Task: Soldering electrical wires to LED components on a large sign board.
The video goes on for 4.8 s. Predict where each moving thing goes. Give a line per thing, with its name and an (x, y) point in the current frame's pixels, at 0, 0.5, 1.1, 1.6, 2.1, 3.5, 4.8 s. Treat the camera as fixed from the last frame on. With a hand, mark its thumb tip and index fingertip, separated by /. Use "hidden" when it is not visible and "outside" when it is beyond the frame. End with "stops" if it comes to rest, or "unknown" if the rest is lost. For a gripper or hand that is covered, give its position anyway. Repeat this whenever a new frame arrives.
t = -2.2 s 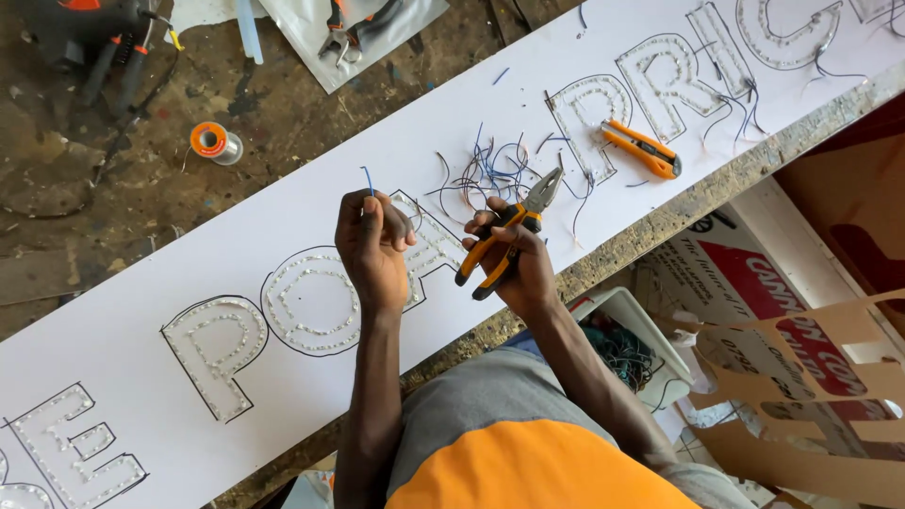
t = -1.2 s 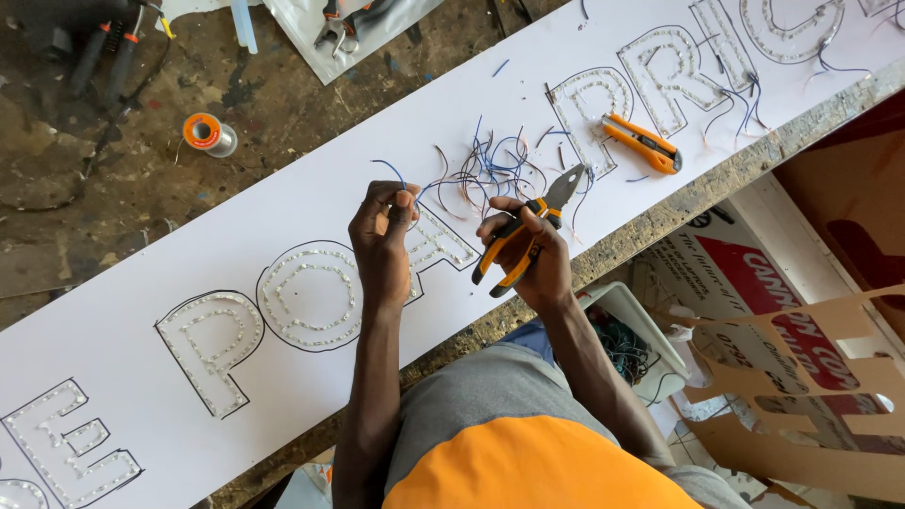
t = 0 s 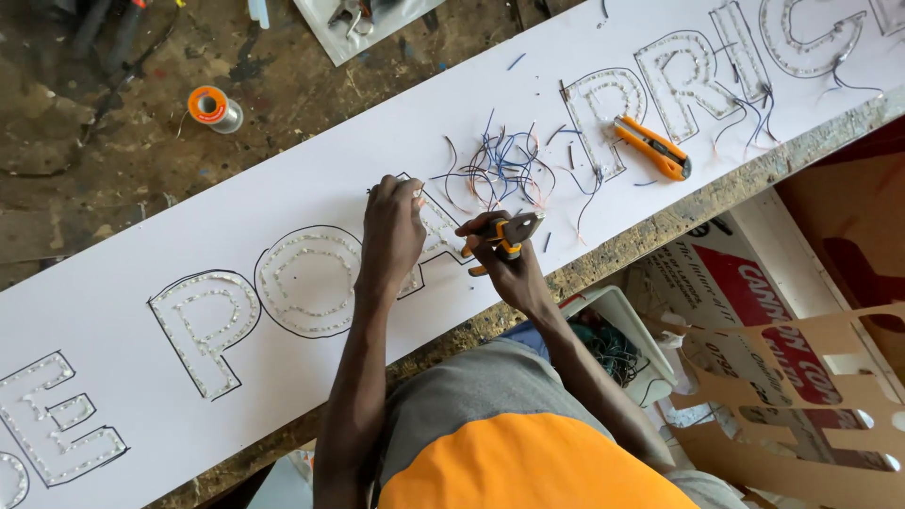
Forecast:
orange and black pliers: (508, 236) (489, 223) (463, 230) (467, 232) (467, 242) (461, 238) (432, 249)
left hand: (416, 203)/(421, 190) (434, 226)/(441, 224) (454, 234)/(456, 232) (454, 239)/(459, 237) (448, 247)/(454, 248) (448, 246)/(452, 246) (389, 268)/(405, 256)
right hand: (466, 238)/(468, 228) (456, 233)/(456, 232) (439, 230)/(433, 212) (448, 219)/(444, 206) (447, 219)/(455, 203) (435, 254)/(450, 219) (405, 280)/(412, 273)

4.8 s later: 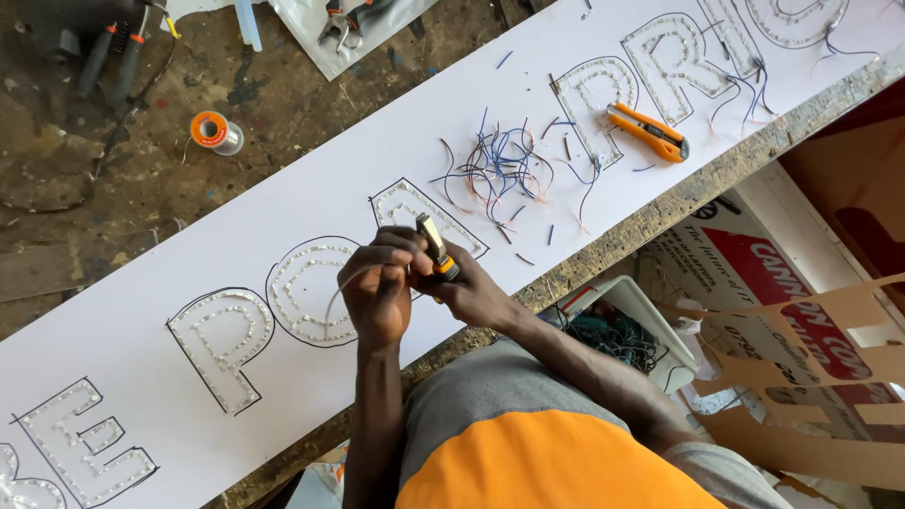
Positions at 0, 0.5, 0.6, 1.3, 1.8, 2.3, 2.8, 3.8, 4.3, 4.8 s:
orange and black pliers: (437, 250) (415, 247) (415, 242) (465, 226) (475, 214) (453, 232) (453, 226) (461, 239) (458, 213) (454, 221)
short thin wire: (344, 288) (346, 250) (347, 240) (317, 196) (364, 209) (366, 204) (375, 206) (402, 226) (414, 196) hidden
left hand: (395, 270)/(411, 258) (377, 245)/(391, 251) (371, 237)/(387, 244) (343, 199)/(353, 196) (359, 215)/(365, 202) (383, 209)/(396, 218) (393, 214)/(403, 206) (404, 218)/(414, 211) (418, 217)/(429, 222) (436, 218)/(440, 220)
right hand: (413, 282)/(419, 275) (414, 279)/(406, 265) (415, 274)/(404, 261) (439, 222)/(445, 206) (449, 213)/(455, 201) (437, 230)/(440, 209) (438, 226)/(441, 207) (438, 246)/(429, 221) (449, 247)/(431, 200) (445, 230)/(443, 210)

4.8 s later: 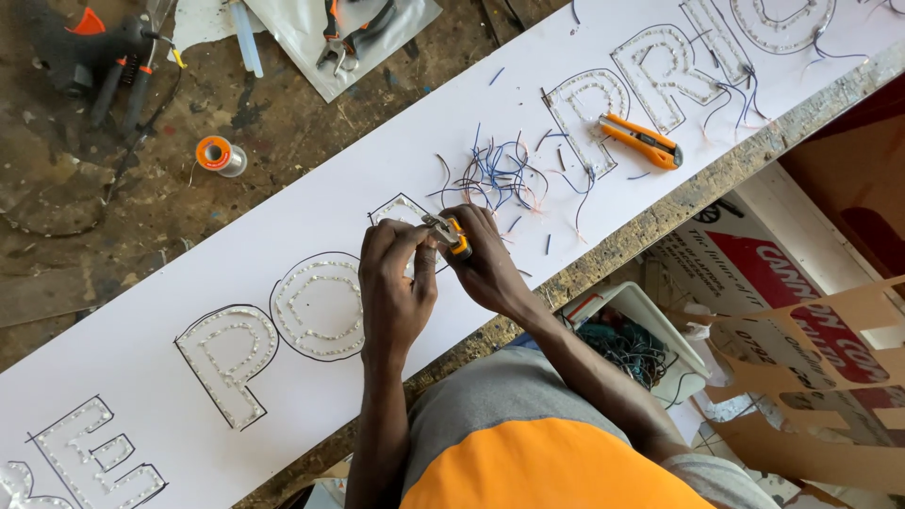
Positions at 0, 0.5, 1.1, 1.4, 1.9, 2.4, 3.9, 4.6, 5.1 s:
orange and black pliers: (450, 235) (452, 235) (454, 236) (453, 238) (452, 236) (450, 238) (431, 254) (413, 254) (445, 243)
short thin wire: hidden hidden hidden hidden hidden hidden (356, 222) (376, 245) (344, 220)
left hand: (430, 233)/(434, 235) (437, 237)/(436, 241) (439, 238)/(436, 239) (436, 242)/(436, 242) (435, 241)/(434, 243) (433, 242)/(432, 243) (400, 249)/(406, 239) (377, 248)/(391, 238) (349, 228)/(363, 218)
right hand: (441, 244)/(439, 224) (437, 247)/(447, 232) (439, 248)/(449, 236) (443, 247)/(450, 238) (445, 248)/(449, 238) (443, 253)/(445, 241) (415, 282)/(422, 268) (416, 282)/(408, 263) (416, 249)/(421, 235)

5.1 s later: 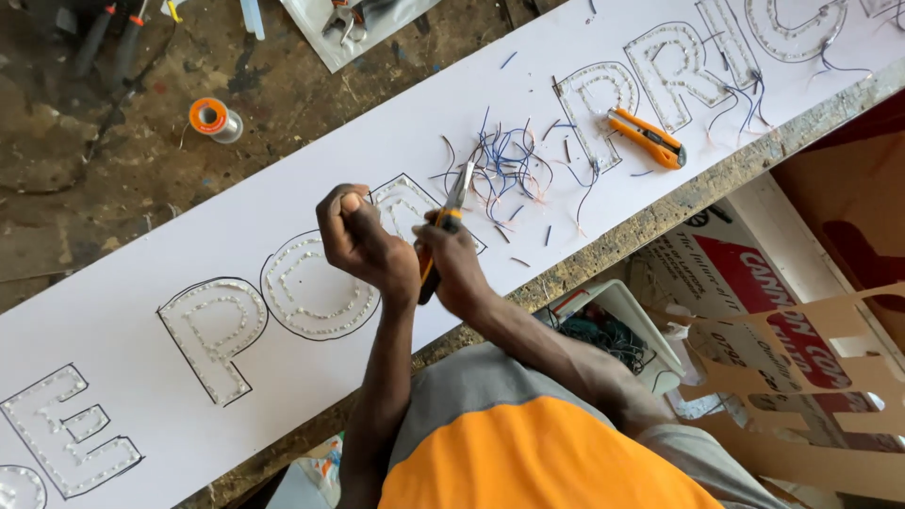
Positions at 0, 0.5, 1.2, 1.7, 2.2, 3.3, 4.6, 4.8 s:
orange and black pliers: (447, 226) (520, 219) (483, 247) (495, 255) (504, 253) (658, 124) stops
short thin wire: (344, 195) (410, 160) (450, 130) stops
left hand: (352, 203)/(365, 194) (422, 170)/(434, 177) (397, 234)/(396, 217) (422, 233)/(428, 226) (419, 233)/(426, 227) (523, 212)/(527, 202) (20, 35)/outside outside
right hand: (415, 231)/(421, 217) (493, 210)/(500, 201) (461, 243)/(443, 233) (478, 247)/(459, 234) (488, 248)/(473, 236) (609, 123)/(599, 104) (77, 181)/(91, 164) (88, 175)/(97, 166)

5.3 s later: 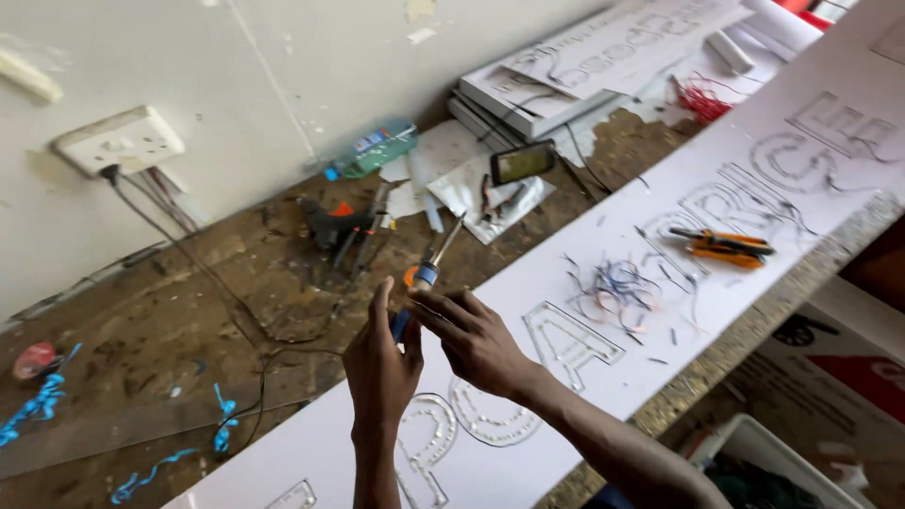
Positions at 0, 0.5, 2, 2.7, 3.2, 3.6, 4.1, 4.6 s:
blue-handled soldering iron: (426, 276) (650, 267) (654, 242) (734, 196) (686, 226) (661, 242) (665, 247) (661, 254)
orange and white solder spool: (413, 277) (413, 277) (485, 278) (584, 325) (553, 302) (541, 300) stops
left hand: (415, 318)/(387, 280) (583, 313)/(584, 295) (470, 286)/(457, 276) (589, 336)/(561, 322) (553, 308)/(533, 307) (541, 329)/(507, 300) (552, 340)/(563, 331) (555, 306)/(559, 297)
right hand: (461, 330)/(409, 304) (643, 268)/(639, 262) (651, 272)/(640, 273) (725, 181)/(719, 175) (694, 191)/(678, 194) (669, 208)/(653, 212) (673, 214)/(660, 216) (672, 222)/(656, 223)

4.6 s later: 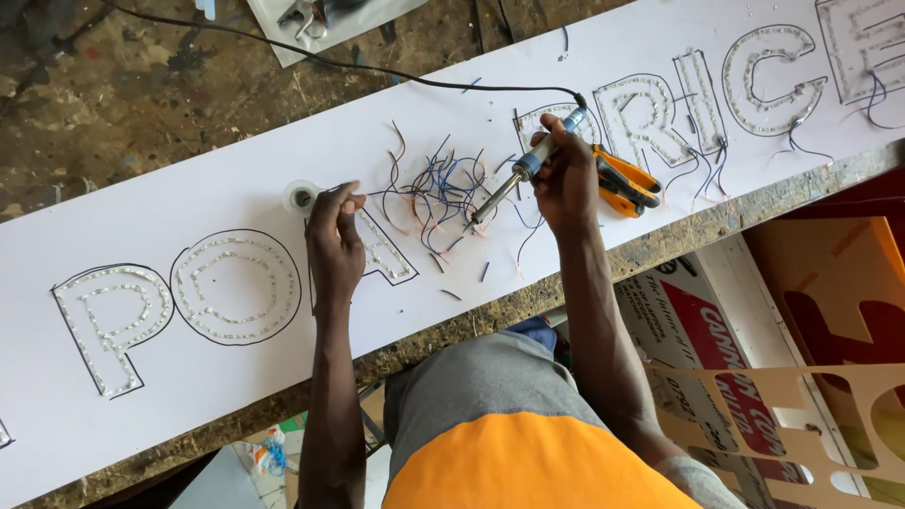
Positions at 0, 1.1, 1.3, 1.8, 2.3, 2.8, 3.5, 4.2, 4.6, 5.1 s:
blue-handled soldering iron: (529, 164) (522, 151) (520, 153) (514, 148) (507, 157) (487, 144) (466, 150) (468, 166) stops
left hand: (344, 201)/(358, 189) (396, 122)/(378, 120) (395, 125)/(388, 132) (312, 152)/(302, 147) (292, 208)/(280, 209) (284, 208)/(294, 202) (302, 207)/(306, 214) (318, 198)/(323, 201) (312, 201)/(318, 206) (314, 199)/(316, 200)
right hand: (558, 125)/(544, 117) (549, 116)/(538, 117) (548, 119)/(537, 119) (541, 115)/(528, 115) (535, 126)/(523, 127) (527, 119)/(520, 125) (512, 152)/(499, 145) (516, 160)/(500, 158) stops

